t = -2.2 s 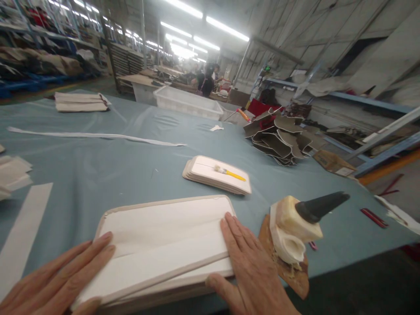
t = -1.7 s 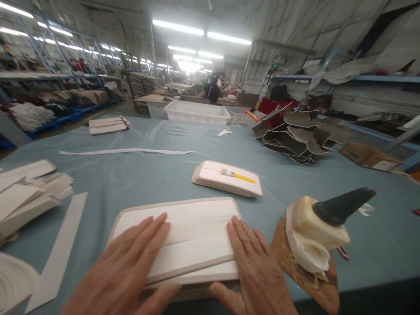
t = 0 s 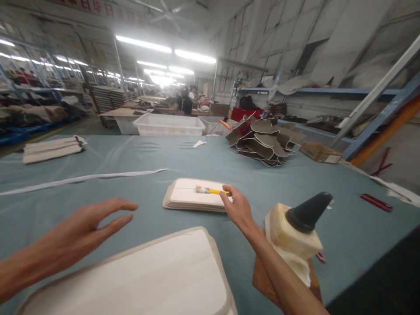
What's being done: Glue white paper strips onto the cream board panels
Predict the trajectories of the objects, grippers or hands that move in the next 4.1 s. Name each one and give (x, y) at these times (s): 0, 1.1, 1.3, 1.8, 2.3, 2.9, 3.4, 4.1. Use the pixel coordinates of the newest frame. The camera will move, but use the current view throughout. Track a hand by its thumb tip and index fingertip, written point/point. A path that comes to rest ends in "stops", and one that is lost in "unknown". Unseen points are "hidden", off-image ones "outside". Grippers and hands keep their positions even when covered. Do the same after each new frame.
yellow-handled glue brush: (213, 191) (212, 186) (199, 184) (190, 190) (194, 184) (196, 196) (205, 195) (223, 200)
left hand: (129, 220)/(135, 211) (169, 214)/(175, 200) stops
right hand: (223, 193)/(222, 188) (216, 190)/(219, 191) (205, 187)/(208, 191) (196, 192)/(199, 195) (201, 188)/(204, 190) (206, 201)/(203, 203) (218, 203)/(214, 204) (232, 207)/(233, 210)

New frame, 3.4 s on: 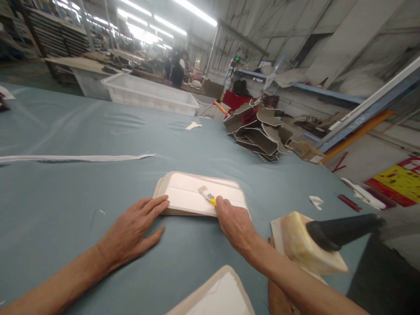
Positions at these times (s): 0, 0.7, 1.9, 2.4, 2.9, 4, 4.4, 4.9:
yellow-handled glue brush: (213, 199) (235, 207) (248, 200) (249, 190) hidden (255, 185) (179, 180) (240, 185)
right hand: (226, 209)/(220, 209) (243, 214)/(243, 217) (250, 201)/(252, 206) (246, 182)/(247, 190) unknown

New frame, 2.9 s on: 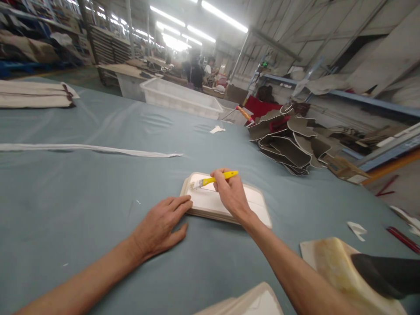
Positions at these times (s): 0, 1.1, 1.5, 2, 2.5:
yellow-handled glue brush: hidden (289, 197) (212, 181) (271, 195) (235, 176)

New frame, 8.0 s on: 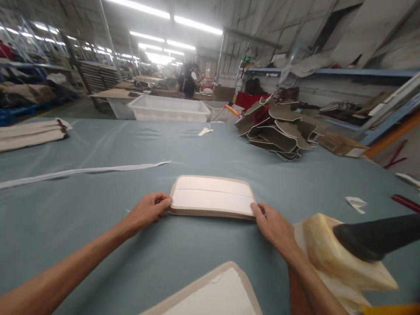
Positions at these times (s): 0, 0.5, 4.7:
cream board panel: (213, 195) (211, 194) outside
right hand: (254, 205)/(255, 210) (254, 206)/(255, 206) outside

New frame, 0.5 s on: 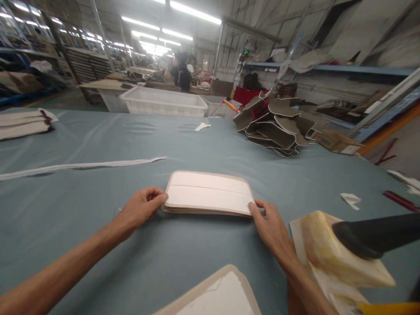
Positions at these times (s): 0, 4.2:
cream board panel: (208, 192) outside
right hand: (253, 204)/(253, 203) outside

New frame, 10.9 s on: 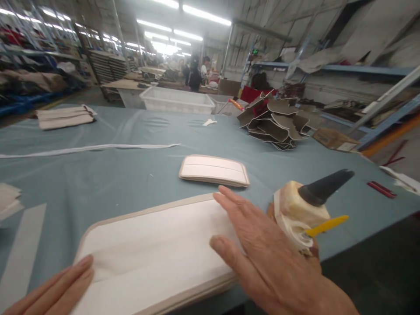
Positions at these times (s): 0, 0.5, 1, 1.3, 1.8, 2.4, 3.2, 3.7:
right hand: (215, 234)/(212, 199) (138, 213)/(150, 191) (185, 207)/(186, 206) (185, 208)/(189, 216) (189, 211)/(185, 208) (188, 206)/(190, 216) (183, 208)/(185, 202) (183, 210)/(183, 212)

